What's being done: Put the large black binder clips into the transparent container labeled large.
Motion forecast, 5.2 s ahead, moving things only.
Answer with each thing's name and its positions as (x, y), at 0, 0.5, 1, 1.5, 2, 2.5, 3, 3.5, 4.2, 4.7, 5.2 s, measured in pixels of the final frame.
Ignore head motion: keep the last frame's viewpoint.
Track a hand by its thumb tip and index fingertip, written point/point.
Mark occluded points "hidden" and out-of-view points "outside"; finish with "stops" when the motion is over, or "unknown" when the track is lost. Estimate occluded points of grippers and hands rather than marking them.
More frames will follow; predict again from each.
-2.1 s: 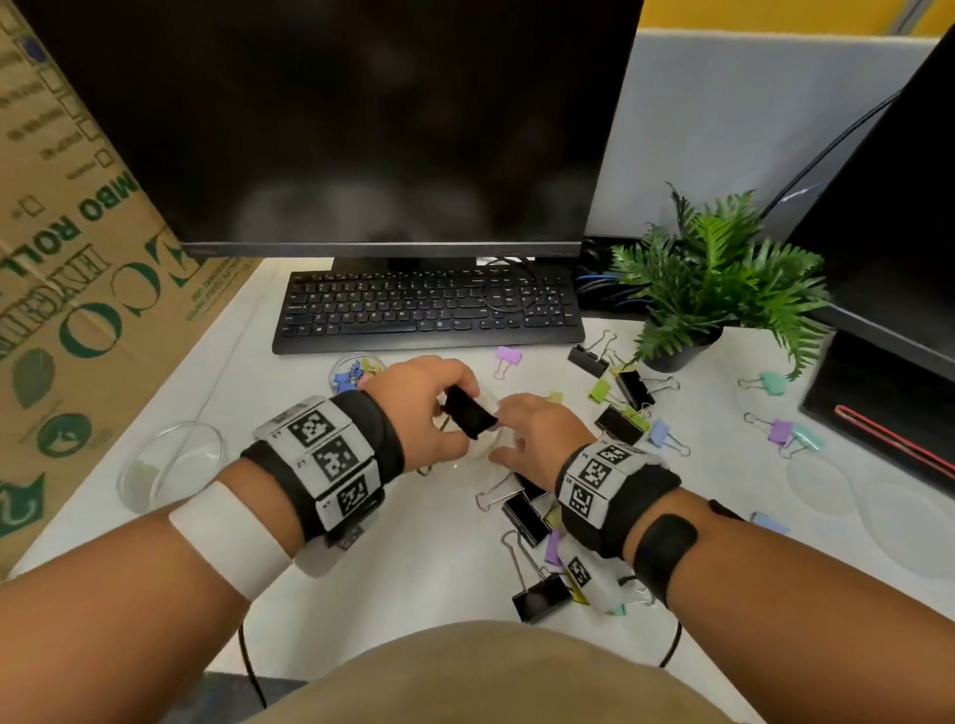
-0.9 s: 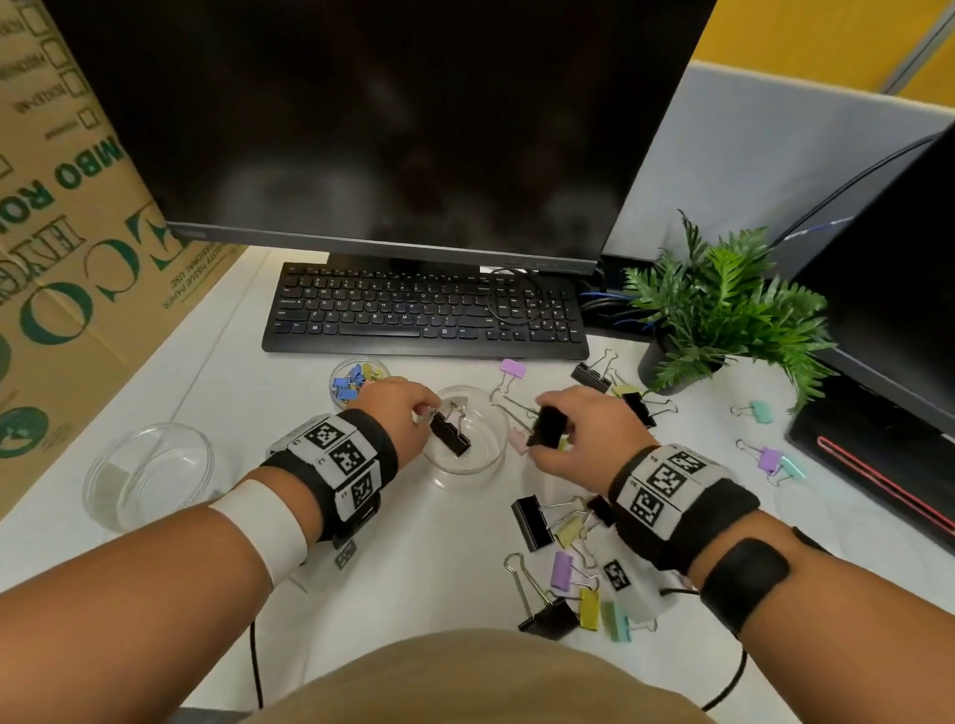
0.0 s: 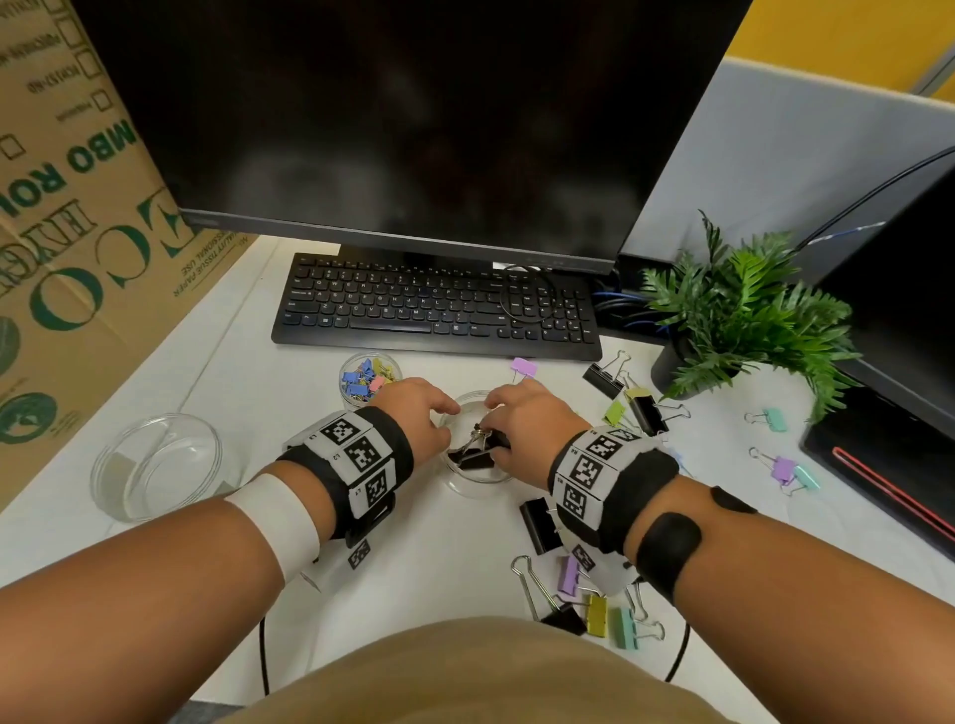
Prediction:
clear container labeled large: (476, 445) (476, 445) (505, 439) (506, 447) (505, 448) (501, 469) (494, 451) (503, 451) stops
large black binder clip: (497, 440) (516, 438) (531, 451) (531, 451) (531, 451) (531, 451) hidden hidden hidden hidden hidden
large black binder clip: (540, 525) (540, 525) (541, 527) (560, 504) (561, 482) (563, 458) (512, 450) (523, 446) hidden hidden hidden
large black binder clip: (633, 451) (633, 451) (633, 451) (633, 451) (633, 451) (633, 451) (633, 451) (618, 452) (531, 441) (520, 451) (520, 451)
large black binder clip: (646, 413) (646, 413) (646, 413) (646, 413) (646, 413) (646, 413) (646, 413) (646, 413) (646, 413) (633, 424) (620, 435)
left hand: (447, 426)/(459, 405) (460, 427)/(473, 407) (466, 421)/(477, 400) (507, 435)/(489, 423) (497, 406)/(483, 428) (483, 427)/(503, 417) (468, 405)/(478, 404) (473, 404)/(484, 400) (470, 406)/(478, 406) stops
right hand: (493, 440)/(476, 420) (496, 447)/(487, 439) (538, 511)/(550, 493) (552, 524)/(544, 488) (568, 505)/(558, 487) (570, 439)/(562, 434) (516, 457)/(494, 447) (612, 469)/(601, 438) (519, 460)/(515, 419) (592, 408)/(597, 394) (620, 452)/(622, 425)

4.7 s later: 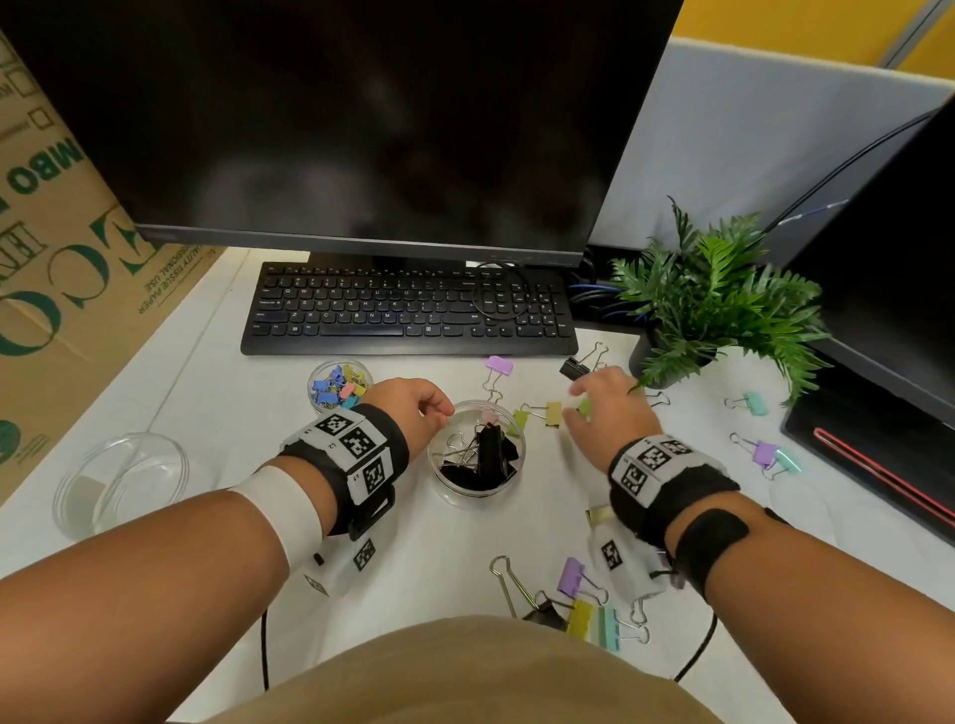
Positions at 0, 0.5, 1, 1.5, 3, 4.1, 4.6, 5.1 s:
clear container labeled large: (476, 452) (476, 453) (466, 458) (479, 454) (479, 453) (479, 457) (487, 476) (479, 490)
large black binder clip: (611, 418) (599, 428) (453, 456) (453, 455) (453, 455) hidden hidden hidden
large black binder clip: (575, 369) (575, 369) (575, 369) (571, 376) (542, 381) (462, 442) (462, 442) hidden
large black binder clip: (546, 615) (546, 615) (546, 615) (546, 615) (546, 615) (546, 615) (530, 600) (473, 489)
left hand: (444, 408)/(450, 408) (442, 407)/(450, 407) (441, 410)/(450, 410) (443, 408)/(452, 408) (444, 408)/(455, 409) (443, 414)/(450, 412) (450, 430)/(457, 427) (451, 438)/(459, 435)
right hand: (566, 403)/(571, 388) (599, 445)/(601, 417) (472, 458)/(451, 427) (574, 399)/(563, 361) (532, 405)/(525, 365) (511, 590)/(507, 558) (534, 610)/(492, 578) (492, 498)/(494, 478)

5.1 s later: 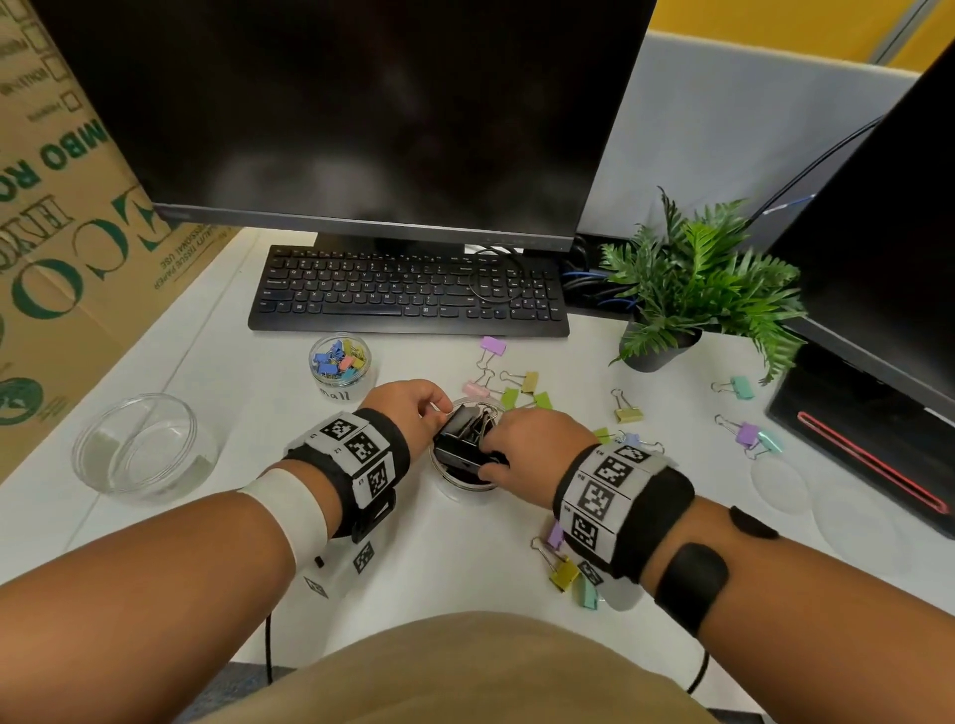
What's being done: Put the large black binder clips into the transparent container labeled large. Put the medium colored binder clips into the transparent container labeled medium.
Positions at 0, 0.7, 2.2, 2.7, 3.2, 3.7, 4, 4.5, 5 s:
clear container labeled large: (467, 455) (472, 459) (473, 458) (471, 456) (460, 458) (416, 400) (408, 383) (411, 367) (411, 367)
clear container labeled medium: (137, 446) (137, 446) (137, 446) (137, 446) (137, 446) (137, 446) (131, 441) (187, 423) (449, 468)
large black binder clip: (461, 452) (475, 470) (465, 469) (465, 469) hidden hidden hidden hidden hidden
left hand: (442, 406)/(450, 404) (446, 417)/(454, 419) (443, 419)/(450, 420) (441, 415)/(451, 417) (435, 416)/(443, 415) (319, 410)/(309, 376) (253, 449)/(186, 363) (237, 451)/(198, 374) (460, 516)/(482, 423)
right hand: (478, 460)/(482, 445) (484, 466)/(475, 451) (494, 450)/(491, 438) (489, 469)/(495, 451) (461, 489)/(462, 437) (448, 415)/(414, 387) (438, 402)/(412, 379) (456, 413)/(427, 392) (538, 446)/(519, 431)

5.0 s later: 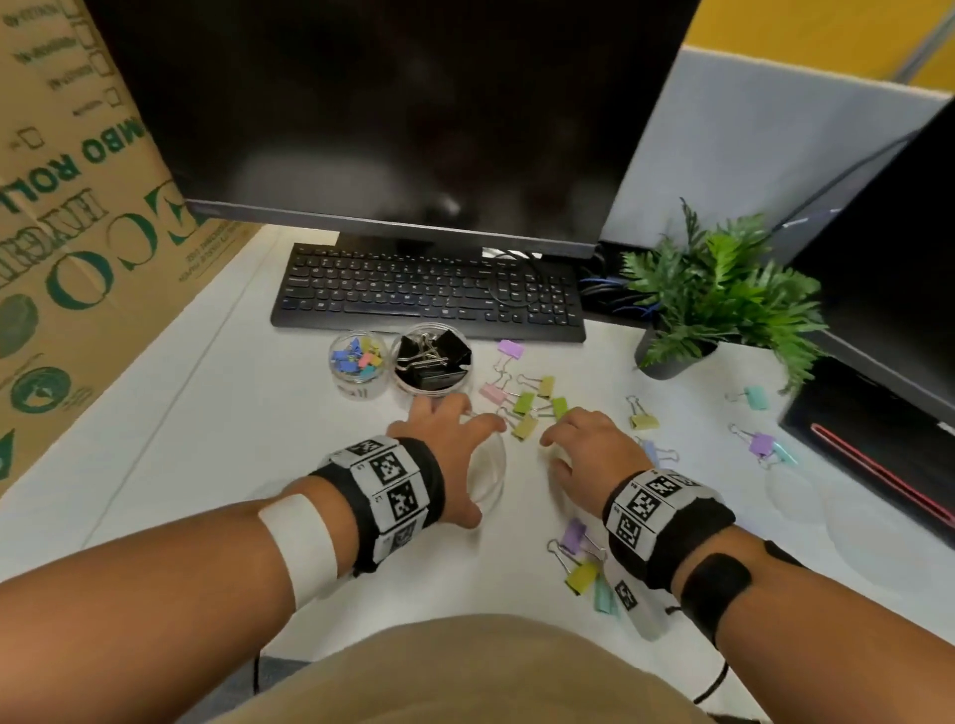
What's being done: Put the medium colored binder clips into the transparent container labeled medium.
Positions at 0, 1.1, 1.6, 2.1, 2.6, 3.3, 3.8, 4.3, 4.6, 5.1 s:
clear container labeled medium: (469, 469) (516, 467) (532, 476) (556, 512) (539, 487) (544, 484) (592, 510) stops
medium black binder clip: hidden (630, 532) (621, 534) (548, 491) (557, 480) stops
medium black binder clip: hidden (619, 483) (619, 483) (617, 484) (615, 485) (588, 524) stops
pale pink binder clip: hidden (636, 482) (636, 482) hidden hidden hidden hidden hidden hidden (589, 512)
pale yellow binder clip: (524, 427) (524, 427) (524, 427) (524, 427) hidden hidden (523, 426) (523, 456) (522, 475) (571, 512)
left hand: (480, 517)/(502, 425) (526, 520)/(545, 428) (542, 532)/(563, 438) (568, 563)/(582, 447) (542, 537)/(542, 419) (551, 537)/(539, 422) (532, 437)/(532, 407) (533, 466)/(536, 448) (525, 471)/(526, 470) (593, 522)/(589, 503)
right hand: (557, 450)/(537, 434) (655, 488)/(638, 482) (614, 536)/(614, 520) (558, 483)/(562, 467) (614, 483)/(591, 457) (592, 454)/(592, 432) (642, 484)/(642, 454) (655, 504)/(636, 492) (656, 508)/(634, 493) (604, 506)/(590, 491)

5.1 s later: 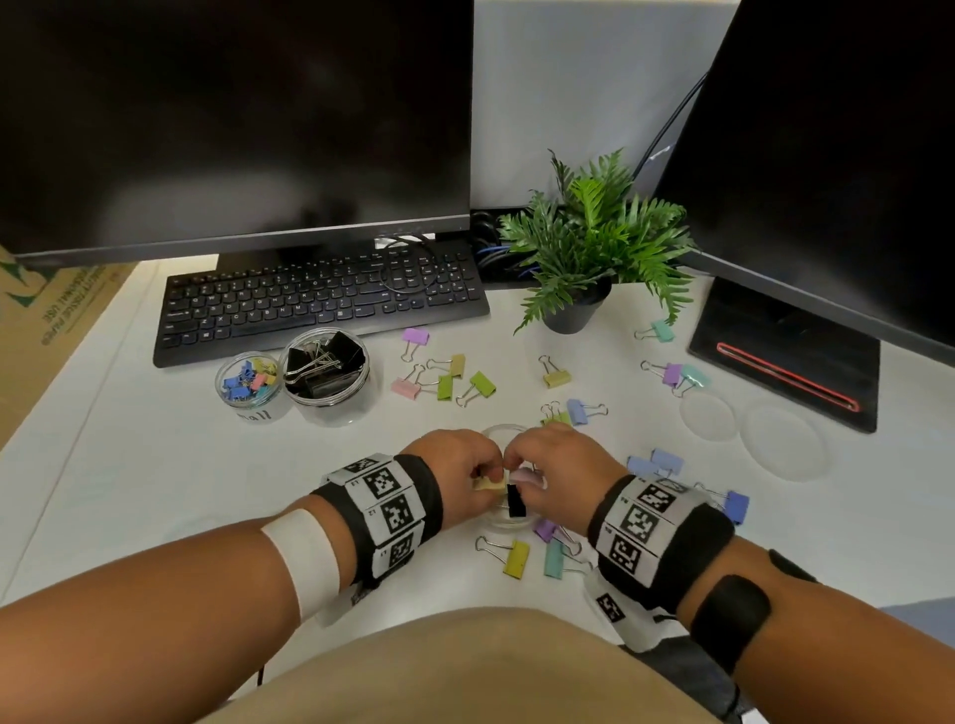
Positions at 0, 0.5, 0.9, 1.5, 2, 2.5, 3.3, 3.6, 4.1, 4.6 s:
clear container labeled medium: (507, 478) (507, 478) (507, 478) (500, 480) (471, 453) (484, 442) stops
small salmon binder clip: hidden (597, 499) (528, 465) (404, 404) (235, 387) hidden hidden hidden hidden hidden
pale pink binder clip: (406, 388) (406, 388) (406, 388) (406, 388) (406, 388) (406, 388) hidden hidden hidden (473, 448)
lime green binder clips: (557, 419) (557, 419) (557, 419) hidden hidden hidden (551, 437) (557, 438) (566, 439) (575, 441)
left hand: (506, 488)/(502, 471) (503, 483)/(505, 460) (498, 449)/(500, 442) (408, 400)/(406, 406) (228, 374)/(236, 383) (268, 332)/(244, 318) (430, 410)/(440, 369) (422, 413)/(425, 397) (402, 442)/(408, 443) (456, 462)/(473, 434)
right hand: (514, 471)/(502, 459) (591, 492)/(577, 478) (567, 425)/(557, 415) (458, 444)/(449, 396) (436, 485)/(420, 426) (472, 386)/(470, 370) (555, 436)/(543, 422) (552, 427)/(540, 419) (578, 443)/(547, 427) (573, 438)/(568, 429)

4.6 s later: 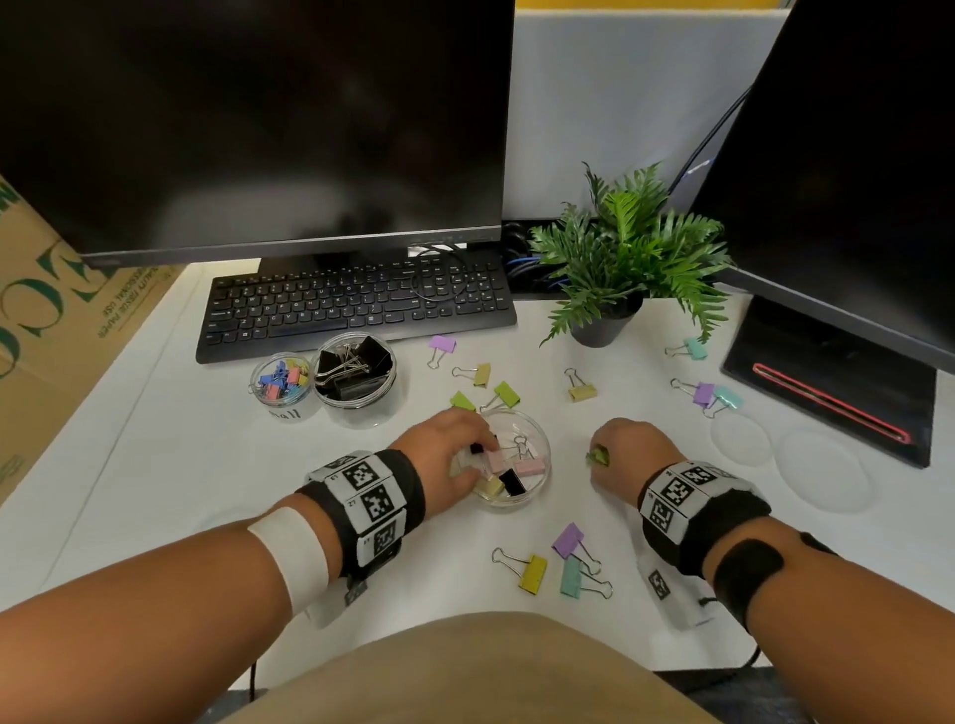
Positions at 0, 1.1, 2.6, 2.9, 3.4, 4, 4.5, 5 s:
lime green binder clips: (598, 457) (534, 459) hidden hidden hidden hidden hidden hidden
yellow binder clip: (533, 573) (529, 575) hidden (481, 452) (481, 452) (481, 452) hidden hidden
teal binder clip: (571, 576) (586, 569) hidden hidden (508, 467) stops
dark blue binder clip: (769, 536) (769, 536) (766, 543) (768, 534) (728, 501) (666, 509) (639, 497) (545, 429)
light blue binder clip: hidden (669, 489) (669, 489) (669, 489) (668, 497) (645, 490) (523, 459) (525, 461)
light blue binder clip: hidden (696, 484) (696, 484) (696, 484) (699, 484) (652, 512) (621, 507) (523, 433)
left hand: (476, 472)/(495, 444) (535, 592)/(563, 546) (578, 457)/(586, 428) (670, 497)/(683, 463) (672, 511)/(675, 473) (658, 492)/(649, 475) (516, 442)/(516, 417) (512, 460)/(498, 406)
right hand: (596, 454)/(591, 445) (572, 576)/(558, 537) (735, 499)/(728, 487) (756, 538)/(742, 502) (714, 506)/(684, 464) (671, 503)/(631, 488) (638, 502)/(626, 496) (518, 433)/(515, 412)

